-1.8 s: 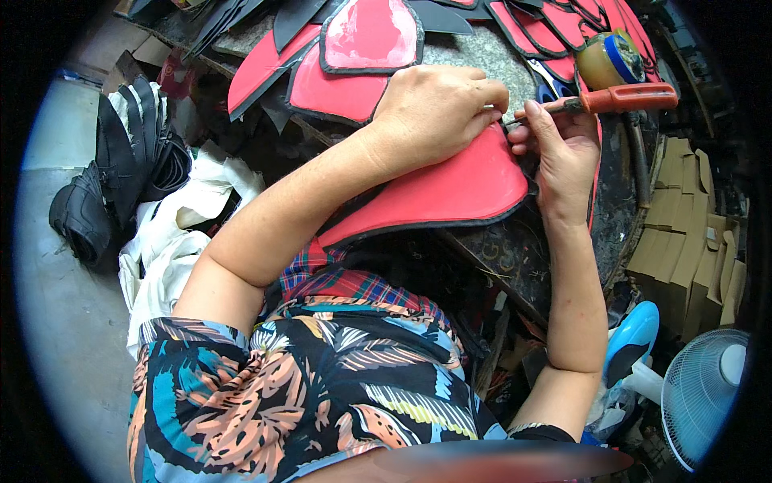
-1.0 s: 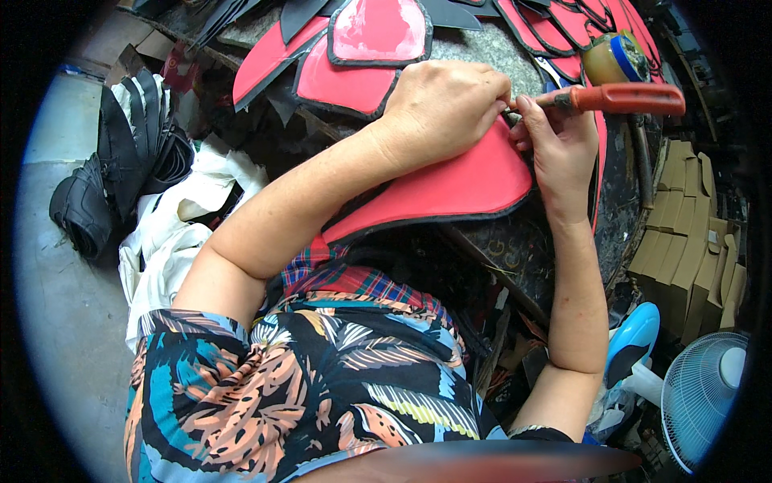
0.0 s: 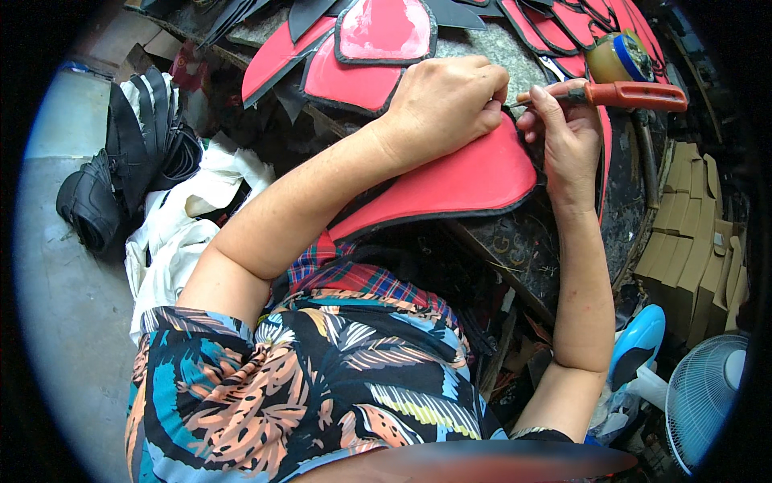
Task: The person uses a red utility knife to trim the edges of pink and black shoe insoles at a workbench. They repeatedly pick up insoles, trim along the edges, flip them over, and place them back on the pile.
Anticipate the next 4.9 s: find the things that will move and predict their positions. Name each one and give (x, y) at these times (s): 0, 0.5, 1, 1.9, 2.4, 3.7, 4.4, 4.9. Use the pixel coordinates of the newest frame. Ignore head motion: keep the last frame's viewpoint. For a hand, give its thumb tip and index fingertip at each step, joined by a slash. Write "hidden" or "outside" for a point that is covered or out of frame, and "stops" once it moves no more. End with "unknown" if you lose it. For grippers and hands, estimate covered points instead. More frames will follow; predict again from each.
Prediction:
pink and black leather shoe piece: (456, 179) (455, 179) (455, 184) (458, 188) (459, 187) (454, 182) (456, 175) (518, 154)
red-handled awl tool: (595, 94) (586, 92) (589, 98) (572, 107) (596, 99) (577, 102) (636, 128) (640, 134)
left hand: (492, 101)/(490, 91) (494, 104)/(488, 97) (498, 114)/(494, 104) (494, 116)/(487, 108) (495, 118)/(492, 110) (479, 127)/(491, 116) (496, 140)/(505, 88) (535, 92)/(525, 73)
right hand: (534, 85)/(543, 90) (521, 91)/(530, 92) (522, 98)/(532, 103) (513, 102)/(524, 105) (531, 94)/(536, 95) (506, 102)/(517, 102) (618, 149)/(628, 157) (602, 149)/(585, 141)

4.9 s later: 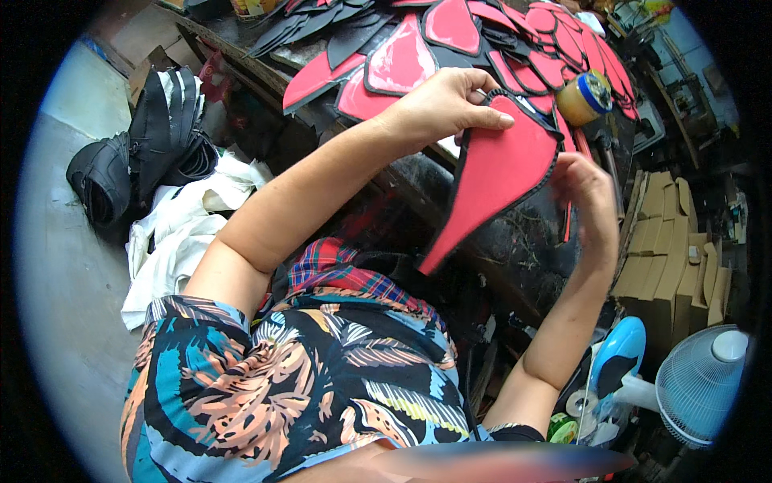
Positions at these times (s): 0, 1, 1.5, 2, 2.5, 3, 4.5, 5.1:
pink and black leather shoe piece: (497, 169) (526, 122) (526, 59) (549, 137) (528, 184) (527, 203) (537, 170) (483, 143)
left hand: (509, 120)/(503, 108) (515, 104)/(521, 98) (508, 103)/(525, 71) (512, 149)/(523, 127) (520, 132)/(519, 125) (521, 148)/(522, 138) (503, 121)/(510, 103) (477, 117)/(483, 104)
right hand: (563, 163)/(551, 161) (560, 152)/(558, 131) (575, 149)/(570, 145) (612, 154)/(579, 139) (553, 144)/(552, 132) (557, 142)/(552, 134) (567, 170)/(559, 157) (613, 183)/(624, 180)

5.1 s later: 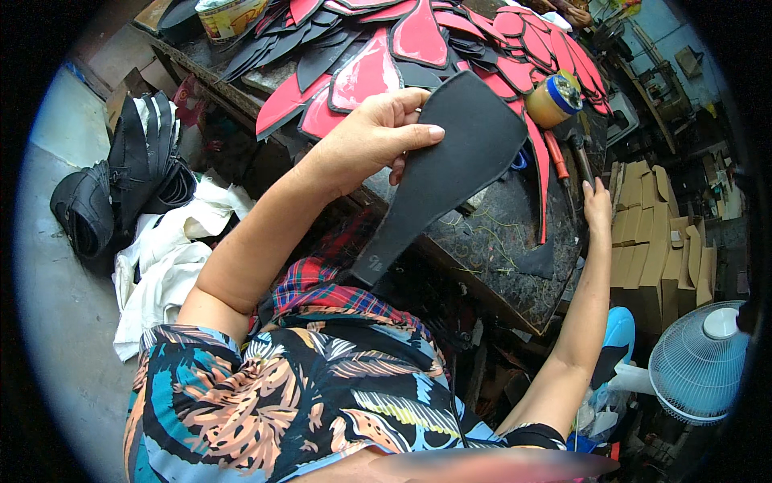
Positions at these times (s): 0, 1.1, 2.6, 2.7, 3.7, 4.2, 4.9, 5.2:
pink and black leather shoe piece: (452, 157) (426, 181) (445, 166) (444, 164) (436, 160) (434, 157) (433, 147) (436, 149)
claw hammer: (585, 169) (591, 189) (526, 200) (528, 201) (539, 171) (583, 182) (585, 191) (585, 191)
left hand: (445, 132)/(451, 118) (420, 155)/(422, 133) (439, 208)/(458, 198) (440, 208)/(456, 199) (446, 206)/(457, 195) (453, 201)/(458, 193) (448, 193)/(459, 182) (447, 200)/(458, 184)
right hand: (588, 180)/(599, 175) (576, 224)/(600, 191) (542, 232)/(560, 200) (540, 233)/(556, 201) (547, 208)/(557, 179) (586, 200)/(594, 178) (507, 167)/(509, 153) (517, 166)/(521, 154)

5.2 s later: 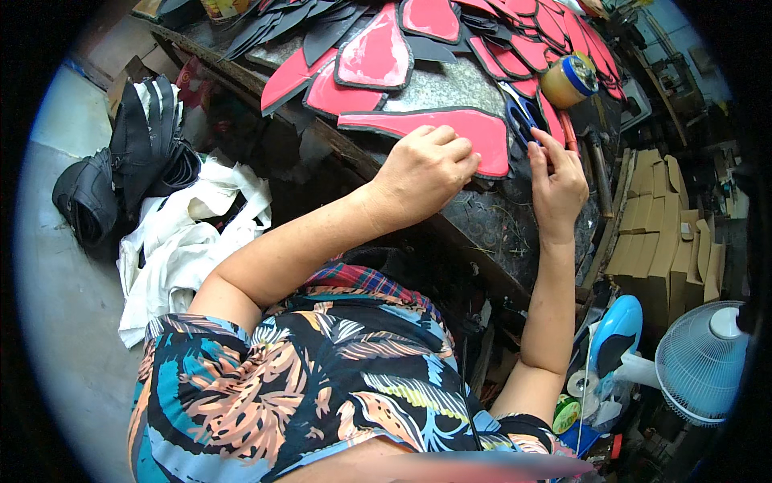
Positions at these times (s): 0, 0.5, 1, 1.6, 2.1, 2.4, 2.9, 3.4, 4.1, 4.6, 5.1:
pink and black leather shoe piece: (449, 124) (450, 119) (456, 121) (457, 126) (484, 170) (480, 176) (538, 166) (461, 186) stops
red-handled awl tool: (573, 145) (573, 145) (573, 145) (573, 145) (573, 145) (573, 145) (588, 144) (596, 144) (549, 116) stops
left hand: (460, 177)/(472, 161) (472, 172)/(476, 152) (472, 173)/(474, 151) (472, 175)/(482, 145) (479, 139)/(480, 125) (476, 127)/(483, 128) (509, 133)/(521, 116) (469, 134)/(478, 105) (480, 123)/(482, 117) stops

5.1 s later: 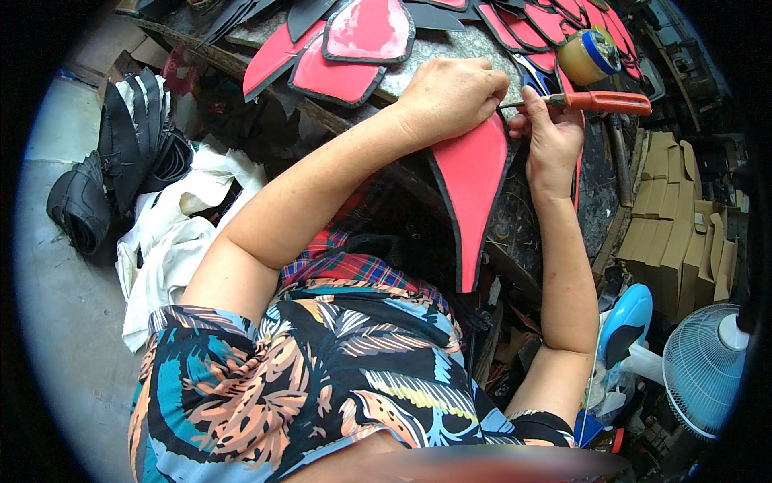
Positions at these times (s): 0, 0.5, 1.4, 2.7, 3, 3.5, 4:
red-handled awl tool: (573, 101) (570, 94) (570, 88) (568, 84) (565, 83) (559, 79) (554, 81)
left hand: (494, 99)/(493, 93) (492, 99)/(493, 94) (488, 97)/(486, 93) (484, 98)/(485, 89) (484, 97)/(485, 89) (467, 101)/(479, 93) (469, 101)/(473, 95)
right hand: (528, 88)/(533, 97) (525, 82)/(532, 90) (530, 76)/(540, 83) (525, 74)/(533, 83) (521, 76)/(530, 83) (507, 80)/(523, 78) (507, 77)/(520, 79)

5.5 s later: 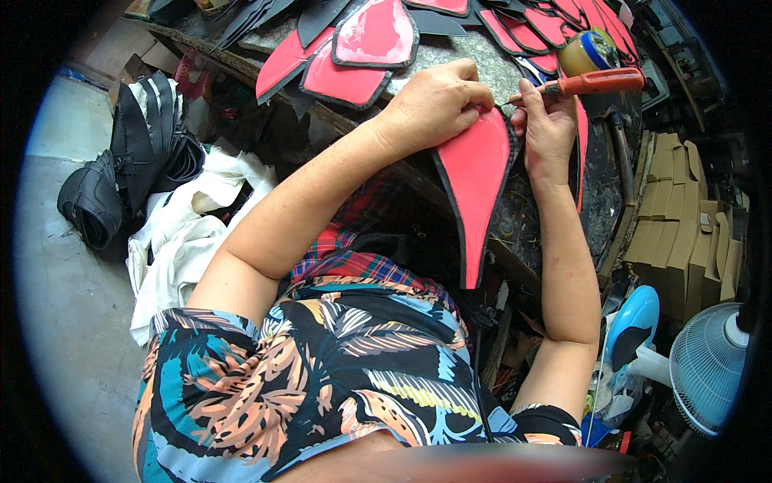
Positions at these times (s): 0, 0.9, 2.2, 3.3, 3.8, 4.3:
pink and black leather shoe piece: (474, 168) (475, 169) (474, 167) (508, 158) (525, 134) (527, 122)
red-handled awl tool: (567, 87) (566, 88) (570, 87) (591, 124) (596, 122) hidden
left hand: (470, 106)/(488, 102) (472, 108)/(487, 103) (476, 104)/(486, 98) (535, 113)/(540, 98) (537, 67)/(543, 63) (542, 84)/(556, 87)
right hand: (526, 79)/(537, 89) (525, 81)/(539, 89) (528, 79)/(539, 86) (602, 131)/(614, 134) (543, 95)/(535, 85) (579, 92)/(579, 98)

